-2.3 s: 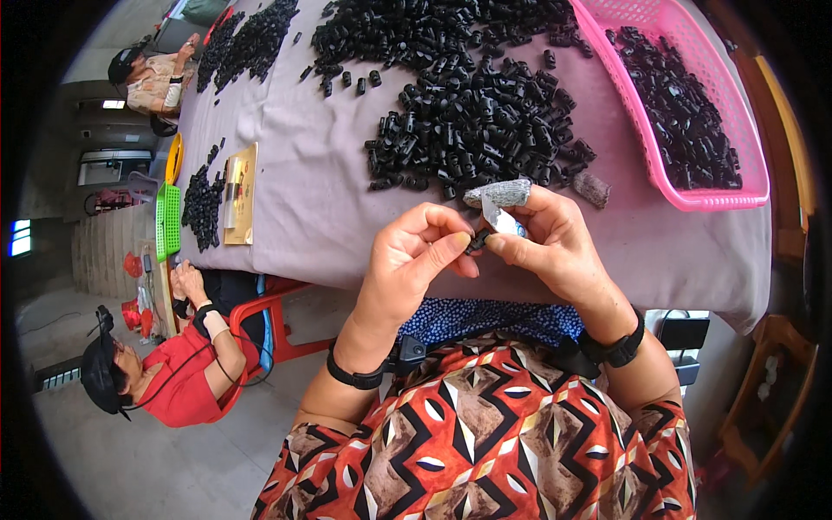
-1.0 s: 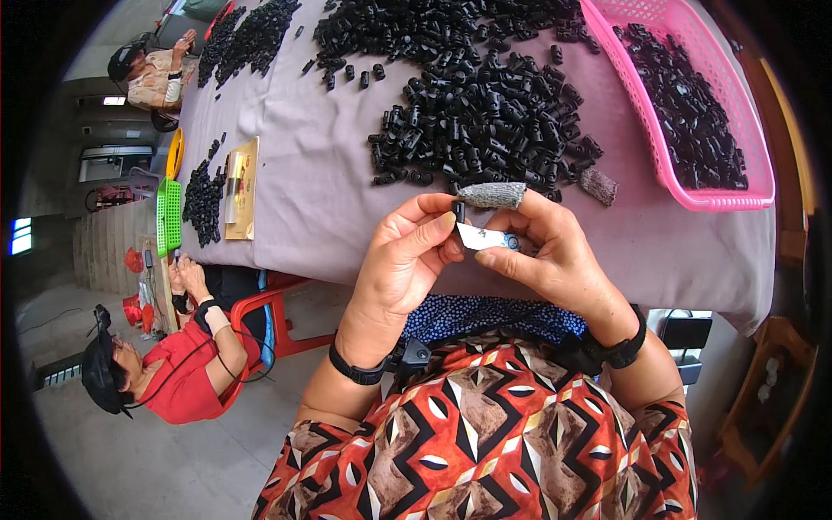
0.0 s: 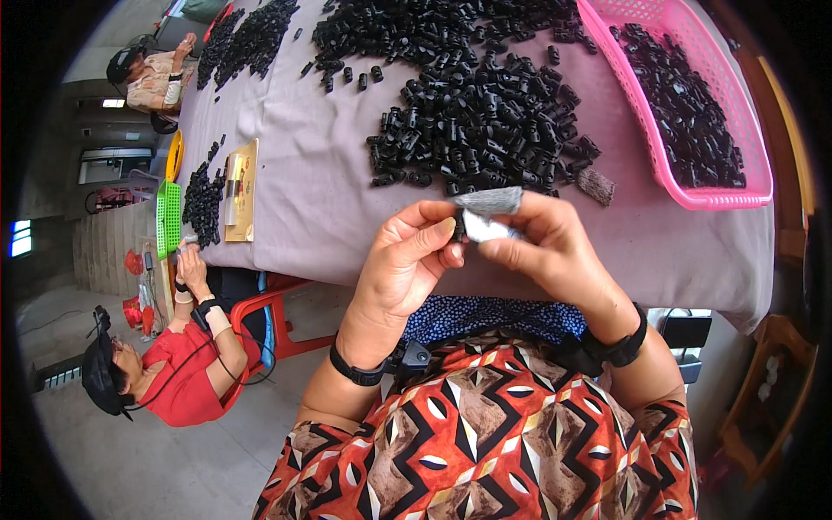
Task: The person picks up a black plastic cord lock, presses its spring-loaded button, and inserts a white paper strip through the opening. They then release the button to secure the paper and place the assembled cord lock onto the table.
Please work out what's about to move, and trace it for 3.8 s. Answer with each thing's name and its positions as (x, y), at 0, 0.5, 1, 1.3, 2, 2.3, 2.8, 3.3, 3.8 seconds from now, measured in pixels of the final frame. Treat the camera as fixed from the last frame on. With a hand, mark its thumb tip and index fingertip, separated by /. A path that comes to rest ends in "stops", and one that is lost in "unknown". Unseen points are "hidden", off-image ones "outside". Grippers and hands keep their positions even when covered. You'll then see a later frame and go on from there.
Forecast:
small shiny blade with blue-white wrap: (486, 230) (483, 243) (484, 240) (491, 224) (484, 240) (483, 241) (483, 241) (484, 242) (502, 198)
black plastic cord lock: (459, 226) (463, 218) (465, 218) (461, 224) (461, 218) (462, 219) (462, 220) (460, 223) (542, 104)
left hand: (442, 220)/(452, 205) (444, 217)/(454, 201) (447, 217)/(453, 203) (446, 221)/(455, 206) (443, 216)/(455, 201) (444, 217)/(454, 205) (441, 219)/(449, 209) (443, 220)/(446, 208) (508, 95)/(519, 83)
right hand: (487, 252)/(473, 215) (480, 259)/(473, 215) (485, 251)/(473, 217) (488, 239)/(476, 204) (483, 257)/(473, 215) (484, 255)/(472, 218) (483, 255)/(472, 219) (485, 258)/(471, 225) (499, 213)/(487, 191)

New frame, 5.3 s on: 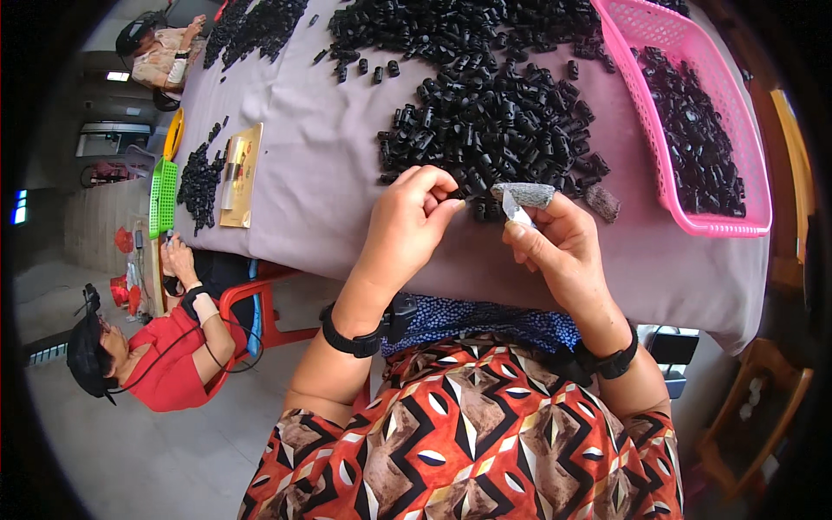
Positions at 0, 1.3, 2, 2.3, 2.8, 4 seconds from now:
small shiny blade with blue-white wrap: (516, 212) (510, 218) (510, 223) (513, 220) (503, 227) (494, 244)
black plastic cord lock: (456, 195) (449, 227) (483, 232) (488, 237) (463, 220) (470, 230)
left hand: (455, 203)/(450, 188) (442, 226)/(452, 206) (470, 232)/(472, 216) (474, 236)/(475, 226) (449, 220)/(462, 200) (456, 217)/(461, 204)
right hand: (511, 229)/(504, 197) (506, 236)/(499, 206) (503, 238)/(496, 205) (504, 240)/(497, 206) (504, 239)/(494, 212) (488, 261)/(484, 214)

